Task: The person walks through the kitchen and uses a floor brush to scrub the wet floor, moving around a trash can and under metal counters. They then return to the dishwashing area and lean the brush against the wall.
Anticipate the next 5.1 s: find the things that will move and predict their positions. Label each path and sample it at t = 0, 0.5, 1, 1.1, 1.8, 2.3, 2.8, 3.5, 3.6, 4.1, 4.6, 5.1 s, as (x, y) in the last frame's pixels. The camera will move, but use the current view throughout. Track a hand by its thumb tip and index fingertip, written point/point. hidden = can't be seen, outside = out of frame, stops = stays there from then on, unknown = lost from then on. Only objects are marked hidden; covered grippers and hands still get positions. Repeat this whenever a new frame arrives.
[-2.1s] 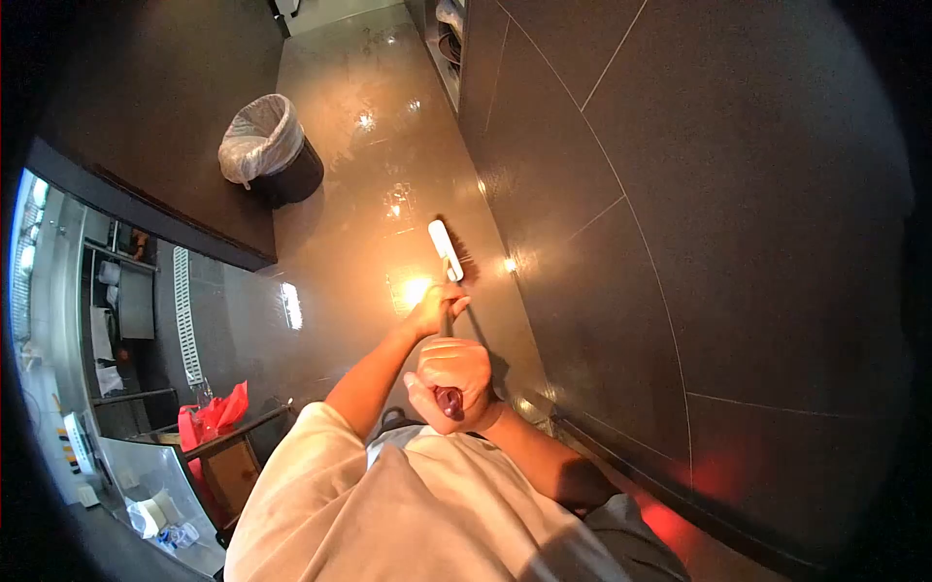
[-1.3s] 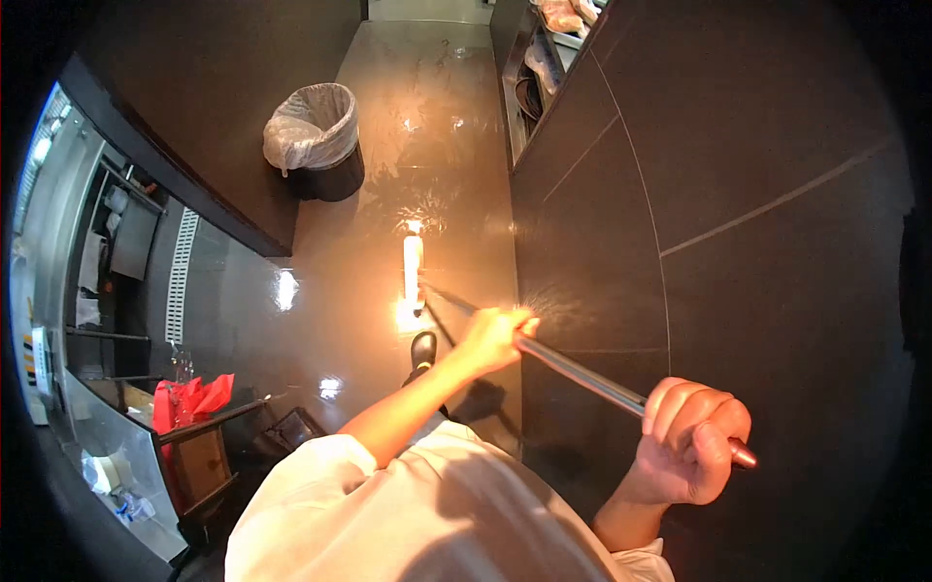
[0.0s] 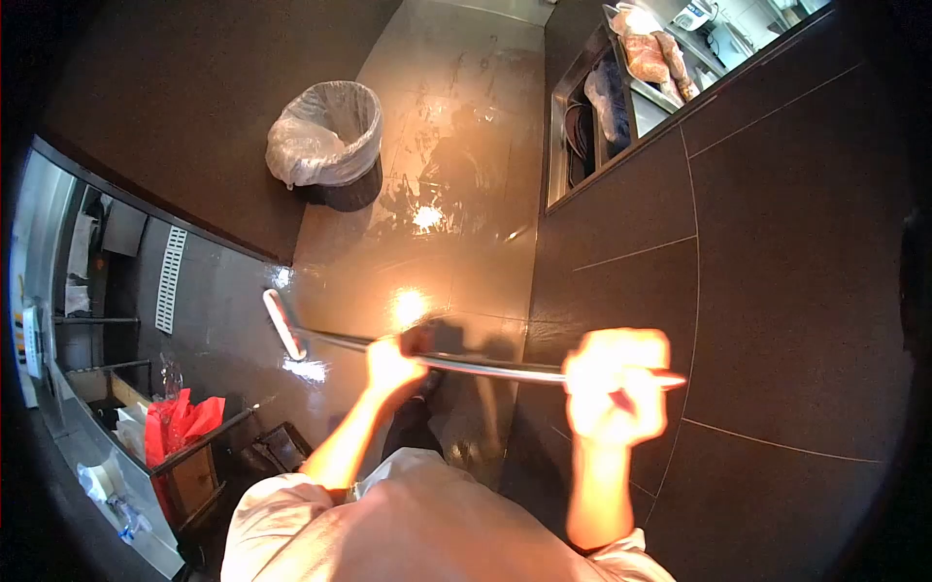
long-handled floor brush: (430, 359) (551, 244) (498, 355) (457, 363) (353, 531) (445, 567) (234, 523) (138, 409) (132, 403) (135, 374) (106, 284) (93, 288)
left hand: (424, 348)/(422, 345) (570, 239)/(560, 245) (520, 368)/(531, 358) (470, 371)/(482, 360) (421, 485)/(426, 481) (484, 534)/(470, 531) (289, 500)/(286, 497) (167, 385)/(166, 382) (162, 378)/(161, 375) (186, 372)/(186, 361) (138, 276)/(136, 277) (132, 281)/(135, 286)
right hand: (608, 365)/(596, 371) (554, 268)/(570, 291) (654, 382)/(648, 413) (594, 360)/(594, 393) outside outside outside (122, 452)/(126, 460) (117, 449)/(122, 458) (86, 398)/(96, 412) (85, 295)/(87, 302) (47, 287)/(49, 293)

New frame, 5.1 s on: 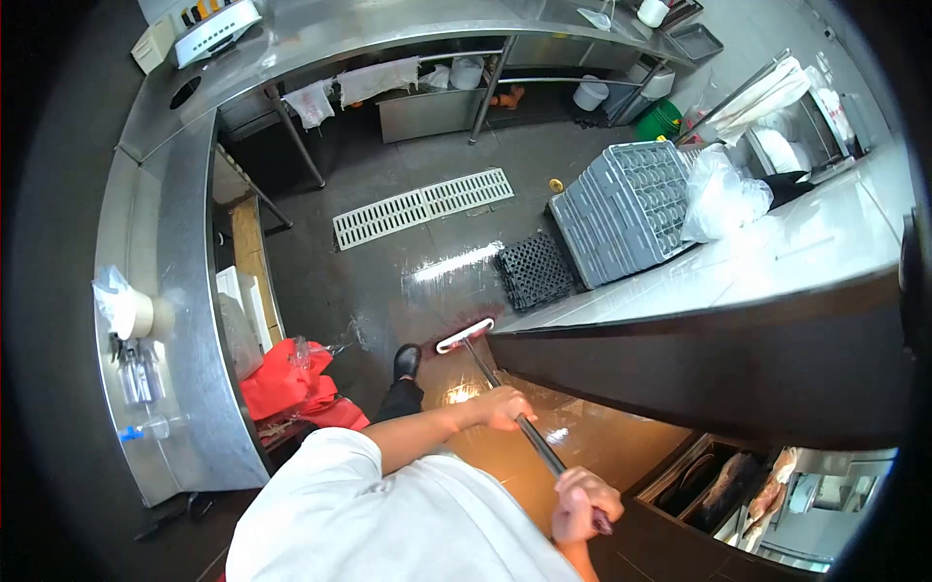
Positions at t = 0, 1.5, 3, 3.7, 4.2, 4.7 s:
long-handled floor brush: (517, 415) (418, 209) (399, 224) (428, 93) (342, 179) (364, 64)
left hand: (528, 422)/(519, 420) (472, 218)/(458, 229) (419, 249)/(420, 254) (461, 112)/(454, 128) (356, 209)/(353, 214) (395, 110)/(389, 115)
right hand: (578, 489)/(577, 506) (571, 205)/(576, 235) (439, 130)/(448, 134) (477, 23)/(491, 31) (388, 117)/(401, 125) outside

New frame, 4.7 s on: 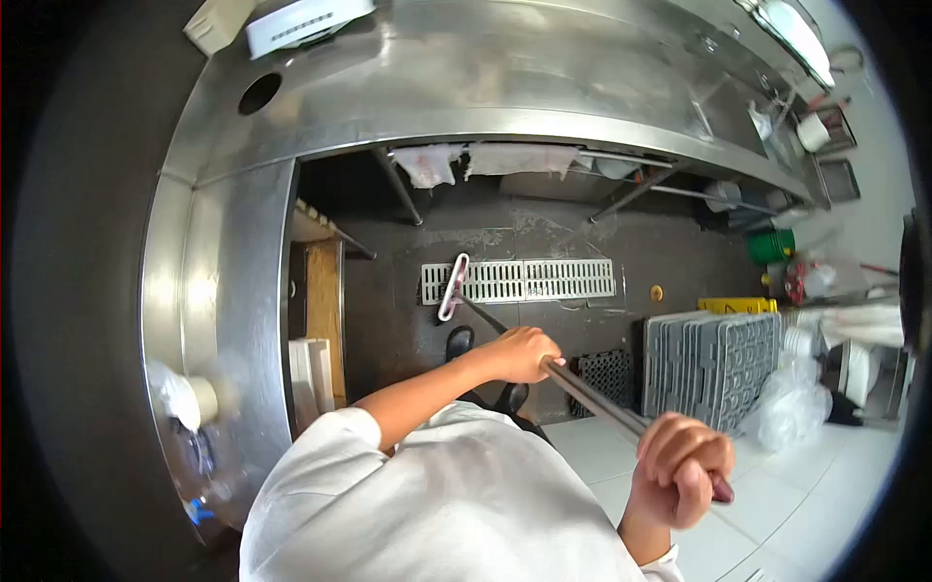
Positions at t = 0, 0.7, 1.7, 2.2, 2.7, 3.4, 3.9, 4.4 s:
long-handled floor brush: (546, 364) (560, 329) (573, 301) (602, 339) (667, 362) (735, 364) (805, 357) (786, 388)
left hand: (554, 364)/(544, 364) (570, 342)/(557, 333) (570, 309)/(573, 304) (594, 343)/(593, 341) (660, 368)/(656, 366) (728, 372)/(721, 367) (726, 277)/(732, 270) (694, 201)/(696, 200)
right hand: (689, 464)/(686, 472) (709, 413)/(688, 429) (661, 366)/(648, 384) (718, 435)/(708, 446) (778, 417)/(768, 433) (822, 406)/(823, 409) (860, 359)/(851, 370) (845, 404)/(839, 413)

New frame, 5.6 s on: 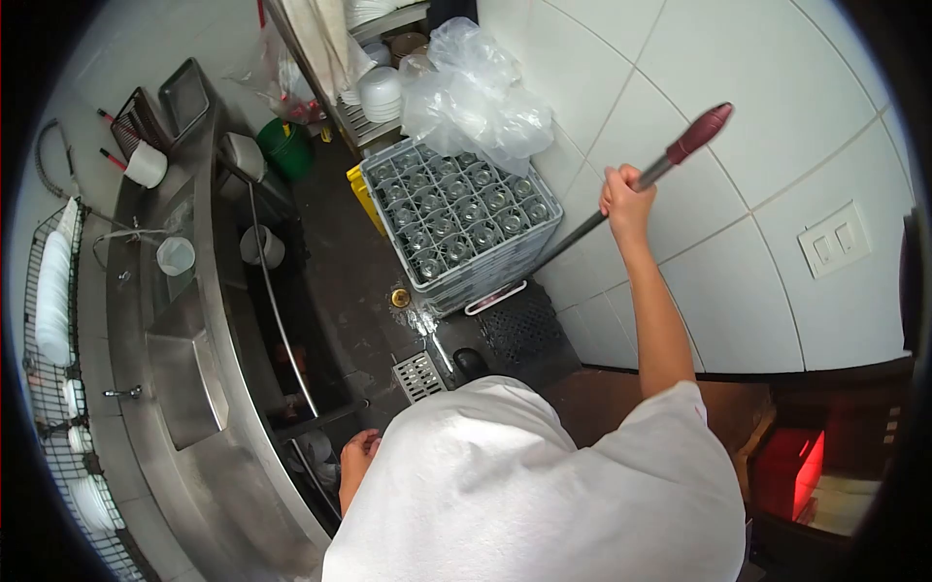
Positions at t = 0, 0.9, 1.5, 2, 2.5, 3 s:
long-handled floor brush: (587, 227) (593, 193) (586, 188) (592, 203) stops
left hand: (378, 440)/(374, 431) (367, 466)/(364, 459) (377, 440)/(373, 435) (374, 425)/(373, 422) (369, 462)/(371, 459) (389, 478)/(392, 479)
right hand: (607, 169)/(623, 194) (586, 199)/(606, 192) (571, 173)/(584, 182) (577, 222)/(598, 210) (518, 374)/(525, 376) (472, 404)/(475, 404)

